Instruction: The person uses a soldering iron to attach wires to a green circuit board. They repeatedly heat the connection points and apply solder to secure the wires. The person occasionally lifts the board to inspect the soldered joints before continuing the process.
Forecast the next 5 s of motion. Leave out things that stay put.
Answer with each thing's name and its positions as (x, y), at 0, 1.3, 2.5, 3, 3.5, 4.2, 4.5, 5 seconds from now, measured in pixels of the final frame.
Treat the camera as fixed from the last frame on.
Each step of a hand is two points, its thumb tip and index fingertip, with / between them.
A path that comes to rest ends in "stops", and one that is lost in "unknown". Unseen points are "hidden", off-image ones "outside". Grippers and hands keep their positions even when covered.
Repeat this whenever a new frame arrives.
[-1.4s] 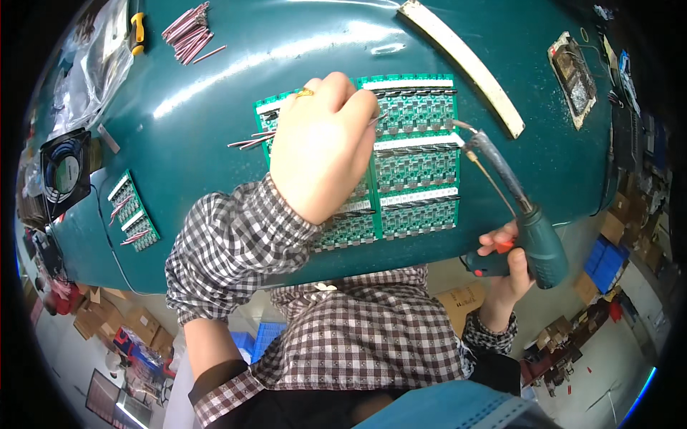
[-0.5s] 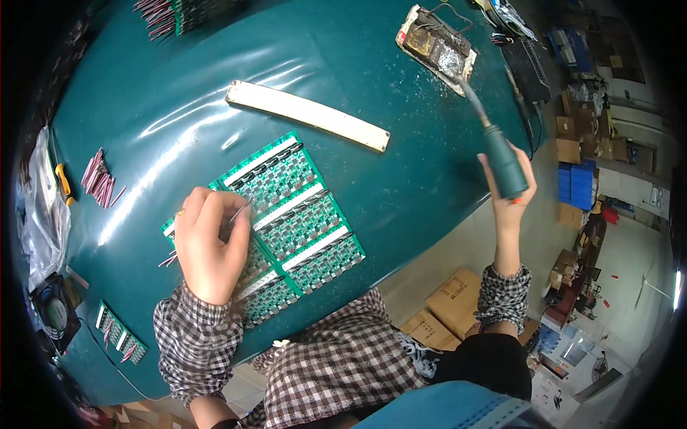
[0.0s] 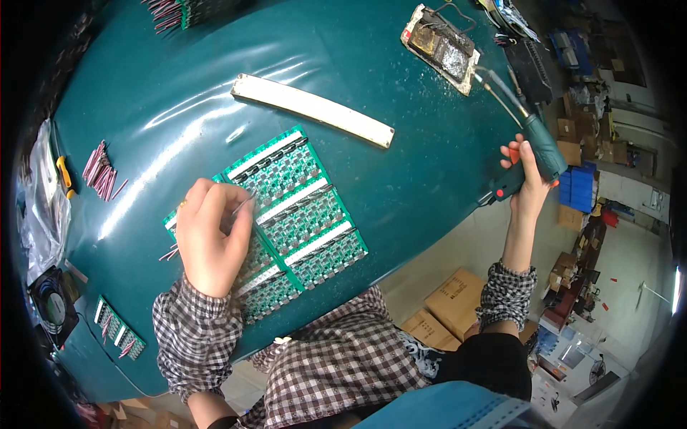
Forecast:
green soldering gun: (537, 135) (554, 157) (427, 201) (410, 208) stops
left hand: (239, 205)/(236, 201) (247, 199)/(243, 194) (255, 192)/(253, 190) stops
right hand: (521, 140)/(519, 133) (521, 146)/(525, 134) (423, 230)/(410, 209) (400, 238)/(395, 215) (394, 244)/(390, 214) (390, 247)/(390, 217) stops

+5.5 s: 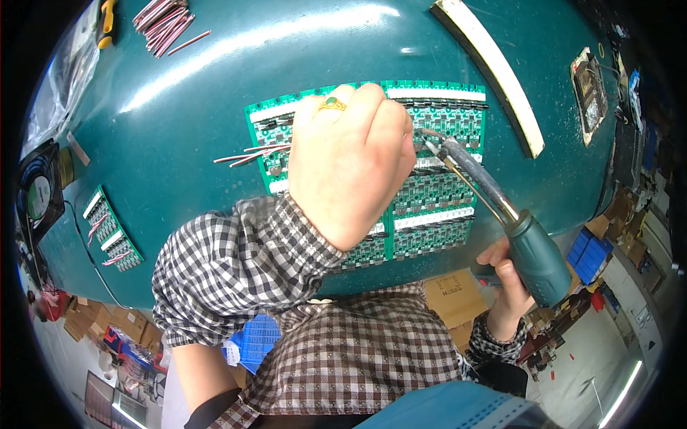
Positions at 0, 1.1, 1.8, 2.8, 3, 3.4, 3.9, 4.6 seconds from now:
green soldering gun: (527, 236) (525, 234) (535, 234) (527, 234) (527, 234) (555, 213) (560, 221) (556, 221)
short pink wire: hidden hidden hidden hidden hidden hidden (370, 152) (343, 141)
left hand: (389, 135)/(395, 129) (390, 133)/(396, 127) (389, 132)/(395, 126) (386, 135)/(398, 129) (387, 136)/(398, 129) (372, 147)/(392, 131) (364, 190)/(383, 151) (229, 123)/(236, 81)
right hand: (494, 263)/(501, 232) (494, 262)/(504, 223) (505, 263)/(509, 227) (498, 265)/(503, 224) (497, 266)/(503, 223) (550, 238)/(528, 214) (561, 245)/(531, 223) (552, 239)/(529, 217)

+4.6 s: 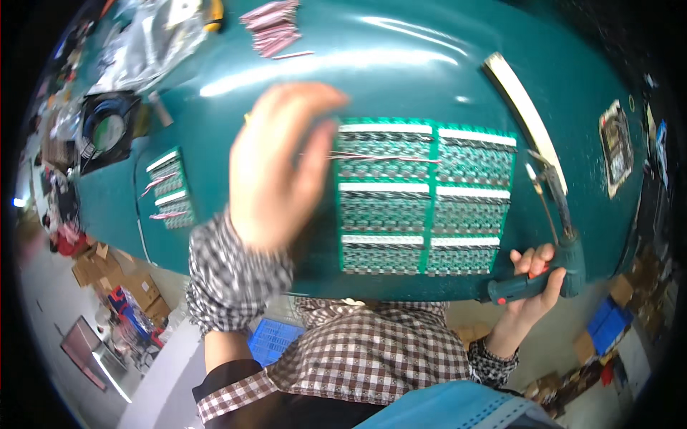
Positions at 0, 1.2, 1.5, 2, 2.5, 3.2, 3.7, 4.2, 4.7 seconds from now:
green soldering gun: (569, 257) (567, 265) (573, 257) (566, 258) (557, 257) (546, 257) stops
short pink wire: (293, 55) (445, 171) (452, 168) (446, 166) stops
left hand: (323, 127)/(338, 98) (427, 172)/(432, 156) (438, 159)/(437, 151) stops
right hand: (564, 273)/(545, 253) (557, 286)/(544, 260) (563, 283)/(549, 256) (549, 283)/(541, 255) (538, 284)/(536, 256) (516, 285)/(529, 254) (513, 285)/(529, 254) (515, 283)/(528, 251) (519, 281)/(529, 250)

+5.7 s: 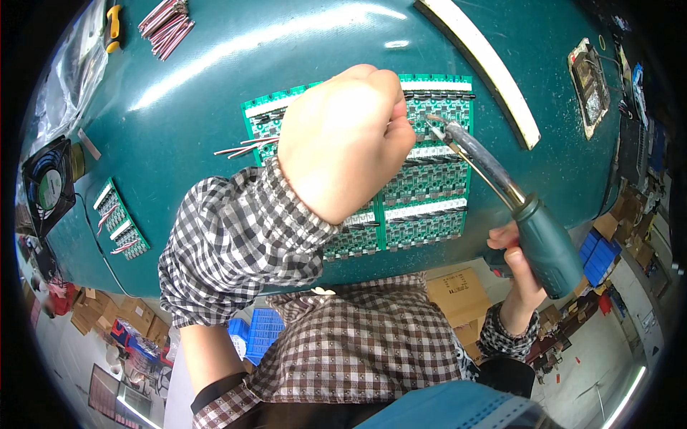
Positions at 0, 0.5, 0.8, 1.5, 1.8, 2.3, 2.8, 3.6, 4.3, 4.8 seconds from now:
green soldering gun: (535, 220) (638, 301) (630, 256) (595, 232) (588, 229) (553, 228) (530, 226) (524, 222) (534, 227) (537, 223)
short pink wire: (390, 125) (385, 122) (383, 120) (377, 116) (381, 116) hidden hidden hidden hidden hidden
left hand: (386, 115)/(385, 112) (377, 119)/(371, 115) (370, 113)/(366, 109) (387, 112)/(379, 107) (393, 114)/(382, 112) (392, 111)/(388, 108) stops
right hand: (501, 254)/(517, 215) (616, 297)/(620, 264) (613, 225)/(615, 215) (591, 246)/(574, 231) (585, 244)/(566, 229) (527, 258)/(530, 226) (493, 256)/(510, 218) (496, 247)/(502, 216) (504, 254)/(509, 221) (506, 255)/(513, 218)

